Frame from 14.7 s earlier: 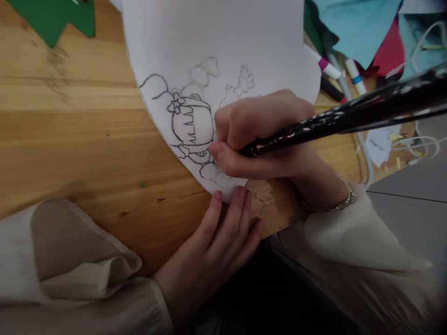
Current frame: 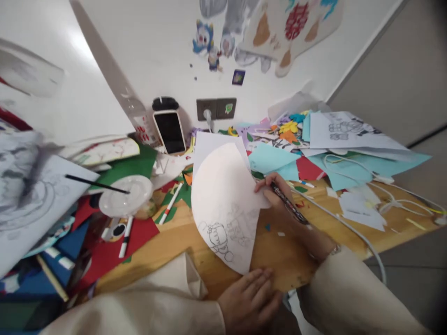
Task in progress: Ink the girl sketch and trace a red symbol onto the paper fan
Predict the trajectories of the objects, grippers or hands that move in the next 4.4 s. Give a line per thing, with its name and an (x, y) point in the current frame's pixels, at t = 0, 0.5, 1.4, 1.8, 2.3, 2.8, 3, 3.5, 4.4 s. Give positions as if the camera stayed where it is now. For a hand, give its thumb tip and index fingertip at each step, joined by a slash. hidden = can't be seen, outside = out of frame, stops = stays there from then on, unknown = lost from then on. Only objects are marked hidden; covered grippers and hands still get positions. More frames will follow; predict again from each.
black patterned pen: (286, 202) (275, 222) (264, 233) (266, 233) stops
right hand: (266, 194)/(269, 187) (244, 217)/(239, 224) (231, 248)/(251, 251) (232, 248)/(251, 250) (232, 249)/(251, 250) (232, 246)/(251, 248) (232, 245)/(251, 247) (232, 249)/(251, 251) (231, 249)/(250, 251)

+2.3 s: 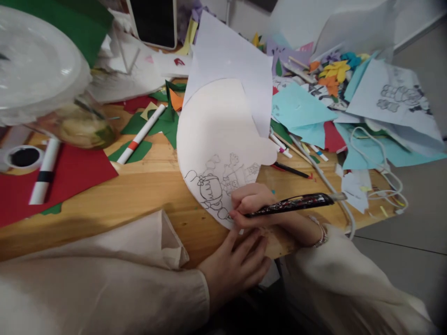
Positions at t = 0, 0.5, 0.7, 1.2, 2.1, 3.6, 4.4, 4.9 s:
black patterned pen: (289, 204) (292, 204) (293, 204) (290, 203) (291, 204) (284, 204) (281, 202) (280, 201)

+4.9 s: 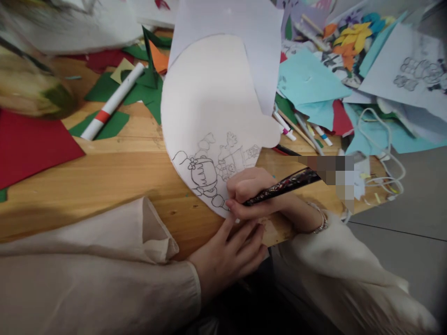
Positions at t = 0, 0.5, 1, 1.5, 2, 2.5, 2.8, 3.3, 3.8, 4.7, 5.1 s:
right hand: (226, 203)/(249, 203) (228, 202)/(252, 203) (229, 202)/(253, 203) (225, 202)/(246, 204) (228, 191)/(250, 195) stops

